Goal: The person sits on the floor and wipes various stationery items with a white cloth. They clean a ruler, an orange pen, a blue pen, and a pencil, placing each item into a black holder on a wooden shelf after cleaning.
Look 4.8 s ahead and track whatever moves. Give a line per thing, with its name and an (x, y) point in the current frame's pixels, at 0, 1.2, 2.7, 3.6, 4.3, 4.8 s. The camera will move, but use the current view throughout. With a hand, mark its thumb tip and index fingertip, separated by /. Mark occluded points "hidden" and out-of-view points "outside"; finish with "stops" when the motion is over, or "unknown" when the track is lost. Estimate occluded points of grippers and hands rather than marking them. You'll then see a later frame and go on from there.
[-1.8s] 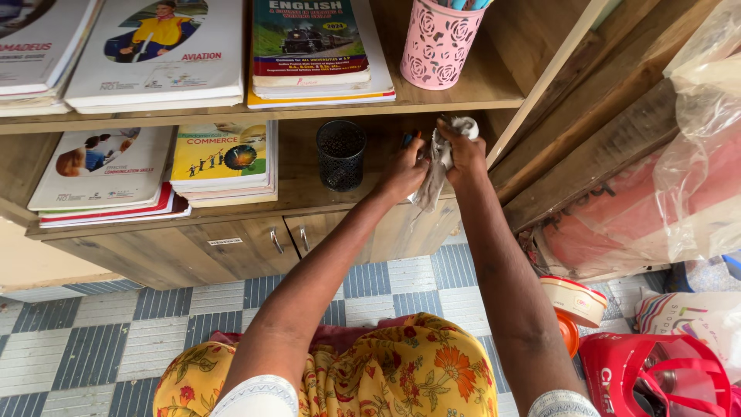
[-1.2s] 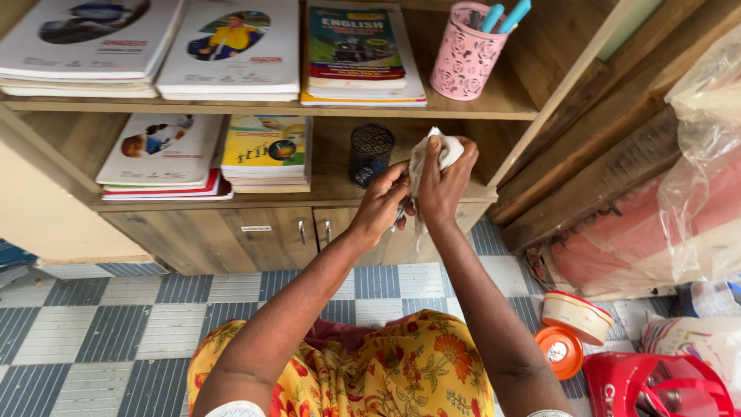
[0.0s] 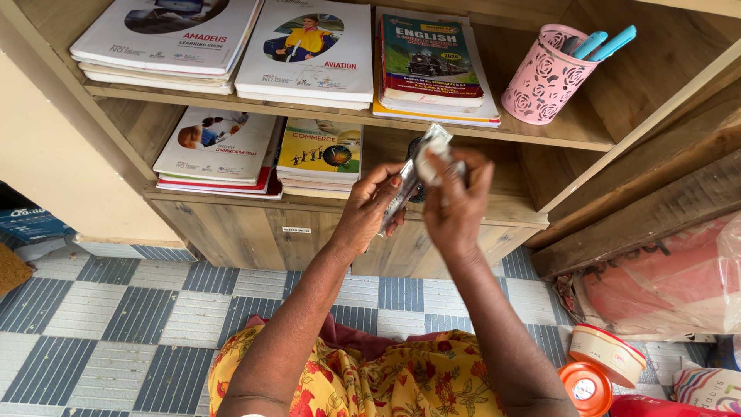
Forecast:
white cloth: (435, 164) (394, 193) (367, 206) (401, 196) (395, 199) (431, 173)
clear plastic ruler: (411, 176) (398, 172) (355, 153) (402, 168) (398, 173) (401, 193)
left hand: (398, 179)/(411, 170) (377, 176)/(394, 168) (345, 165)/(349, 146) (378, 183)/(395, 209) (364, 184)/(393, 216) (373, 192)/(392, 225)
right hand: (436, 181)/(429, 156) (395, 208)/(396, 190) (372, 224)/(367, 208) (400, 213)/(399, 192) (394, 215)/(391, 194) (425, 187)/(430, 171)

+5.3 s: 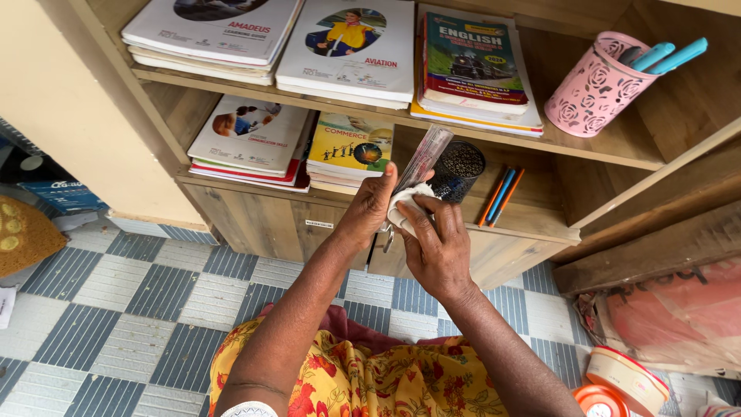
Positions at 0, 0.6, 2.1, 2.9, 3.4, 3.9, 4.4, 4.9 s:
white cloth: (409, 206) (384, 223) (479, 185) (488, 190) (485, 230) (485, 252) (532, 210) (574, 204)
clear plastic ruler: (418, 166) (386, 157) (446, 198) (450, 204) (463, 194) (469, 206) (503, 177) (490, 155)
left hand: (389, 170)/(426, 182) (365, 155)/(404, 172) (435, 201)/(449, 224) (450, 219)/(454, 214) (448, 214)/(461, 219) (450, 223)/(451, 236) (485, 187)/(495, 180) (475, 160)/(482, 152)
right hand: (404, 227)/(403, 203) (389, 248)/(377, 225) (466, 194)/(482, 177) (478, 199)/(493, 184) (513, 189)/(505, 188) (469, 214)/(464, 214) (501, 188)/(502, 179) (488, 162)/(486, 155)

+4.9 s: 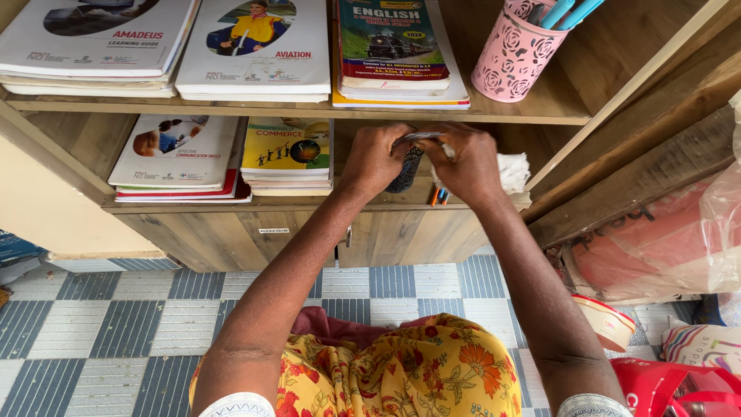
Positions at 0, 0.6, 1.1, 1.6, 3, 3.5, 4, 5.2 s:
white cloth: (509, 173) (495, 182) (512, 197) (530, 227) (505, 229) (477, 195) (445, 193) (315, 198)
clear plastic ruler: (419, 137) (410, 146) (387, 155) stops
orange pen: (435, 197) (435, 197) (435, 197) (435, 197) (464, 167) (479, 178) (413, 235) (202, 179)
left hand: (410, 143)/(415, 134) (399, 155)/(400, 142) (381, 163)/(384, 130) (419, 224)/(425, 218) (423, 208)/(424, 198) (425, 195)/(432, 183) (394, 206)/(396, 191) (297, 167)/(291, 153)
right hand: (421, 144)/(418, 137) (413, 156)/(415, 146) (433, 165)/(435, 149) (459, 188)/(460, 178) (436, 193)/(438, 181) (493, 139)/(484, 159) (454, 158)/(456, 139) (306, 187)/(309, 154)

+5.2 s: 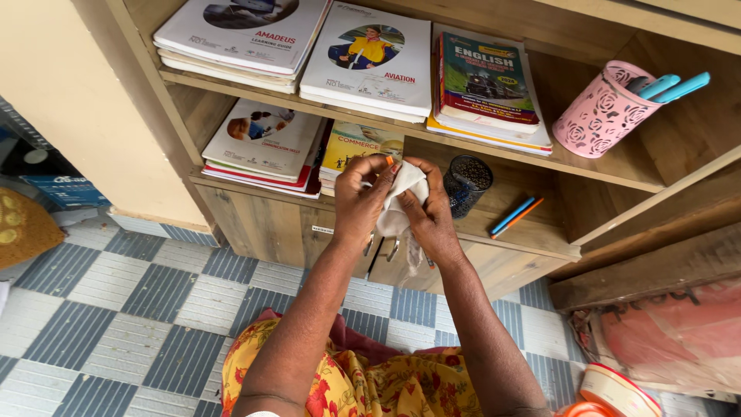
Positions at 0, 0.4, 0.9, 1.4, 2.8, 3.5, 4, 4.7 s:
white cloth: (403, 202) (402, 216) (423, 210) (456, 182) (487, 176) (427, 207) (406, 231) (423, 221)
orange pen: (391, 163) (374, 173) (410, 174) (465, 179) (445, 197) (437, 157) (365, 175) (377, 173)
left hand: (396, 170)/(391, 157) (357, 147)/(356, 148) (412, 179)/(416, 163) (428, 189)/(423, 188) (431, 210)/(435, 200) (389, 166)/(385, 157) (353, 144)/(356, 138) (353, 146)/(360, 130)
right hand: (398, 190)/(406, 161) (397, 211)/(395, 185) (421, 198)/(426, 168) (465, 175)/(484, 152) (499, 173)/(520, 155) (428, 204)/(443, 174) (405, 235)/(406, 199) (421, 225)/(426, 189)

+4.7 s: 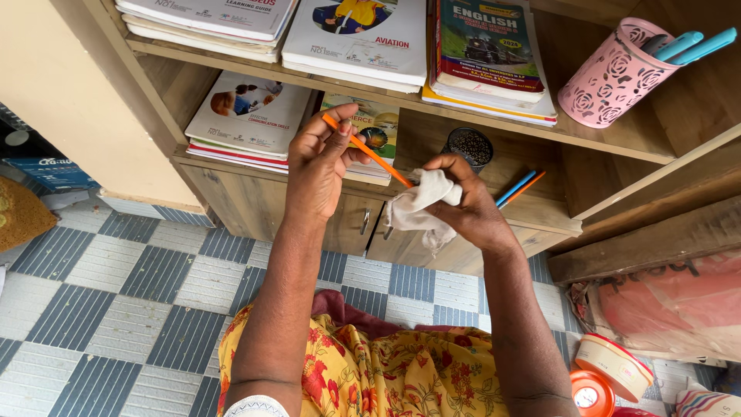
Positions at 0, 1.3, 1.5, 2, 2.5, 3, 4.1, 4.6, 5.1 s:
white cloth: (423, 204) (515, 221) (543, 225) (577, 229) (581, 203) (526, 177) (529, 199) (543, 217) (532, 227)
orange pen: (373, 154) (451, 166) (499, 183) (544, 180) (550, 157) (507, 147) (472, 149) (470, 155) (470, 155)
left hand: (346, 126)/(354, 108) (415, 159)/(410, 152) (459, 187)/(458, 179) (512, 186)/(526, 174) (547, 166)/(560, 154) (499, 157)/(507, 145) (490, 153)/(490, 136) (513, 210)/(520, 204) (488, 209)/(498, 194)
right hand: (420, 208)/(425, 170) (511, 175)/(515, 165) (546, 181)/(558, 167) (573, 182)/(594, 169) (566, 161)/(588, 149) (508, 154)/(519, 134) (528, 155)/(532, 151) (550, 174)/(555, 166) (537, 187)/(544, 182)

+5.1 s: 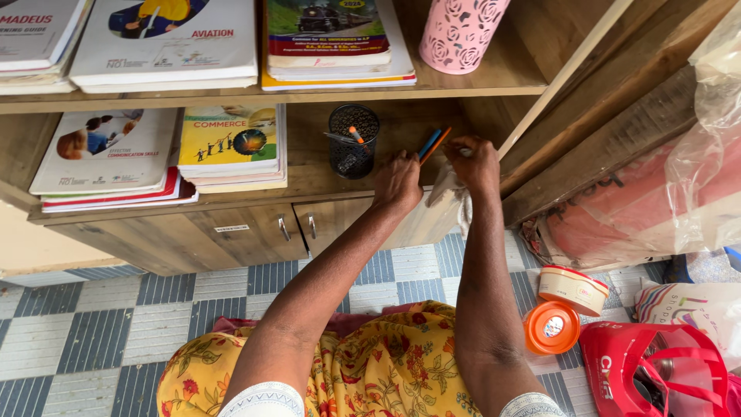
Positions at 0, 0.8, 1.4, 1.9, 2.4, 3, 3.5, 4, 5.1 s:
white cloth: (452, 191) (454, 179) (427, 148) (379, 149) (354, 156) (348, 173) (359, 144) (372, 138) (300, 174)
blue pen: (427, 145) (434, 145) (402, 156) (333, 160) (299, 154) (301, 166) (314, 158) (298, 175) (256, 159)
left hand: (406, 184)/(411, 165) (405, 170)/(407, 161) (383, 198)/(387, 186) (351, 206)/(346, 169) (342, 205)/(335, 169) (323, 196)/(346, 204) (332, 208)/(332, 185) (326, 206)/(324, 185) (311, 196)/(296, 192)
right hand: (445, 149)/(452, 141) (463, 129)/(466, 140) (455, 123)/(444, 109) (377, 133)/(374, 114) (345, 152)/(350, 119) (340, 179)/(338, 153) (354, 136)/(354, 107) (373, 126)/(370, 109) (297, 170)/(298, 145)

